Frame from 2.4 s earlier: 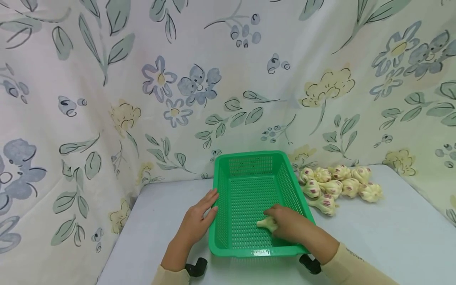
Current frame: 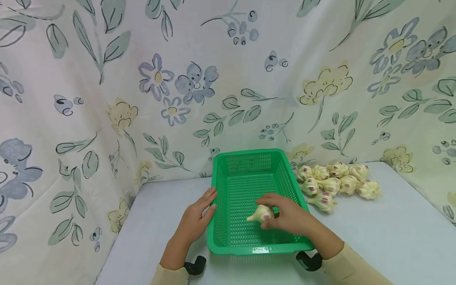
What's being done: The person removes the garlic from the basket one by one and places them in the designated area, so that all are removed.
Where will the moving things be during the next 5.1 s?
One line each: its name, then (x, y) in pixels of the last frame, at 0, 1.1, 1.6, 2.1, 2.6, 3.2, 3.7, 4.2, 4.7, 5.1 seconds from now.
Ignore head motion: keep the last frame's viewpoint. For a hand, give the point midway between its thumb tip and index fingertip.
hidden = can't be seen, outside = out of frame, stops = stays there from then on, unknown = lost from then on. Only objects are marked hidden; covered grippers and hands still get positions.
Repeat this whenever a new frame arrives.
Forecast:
white garlic bulb with purple streaks: (263, 214) (267, 203) (269, 200) (285, 192) (325, 180) (348, 187) (347, 196) (345, 201) stops
right hand: (256, 215) (264, 202) (266, 199) (284, 191) (323, 177) (347, 184) (344, 194) stops

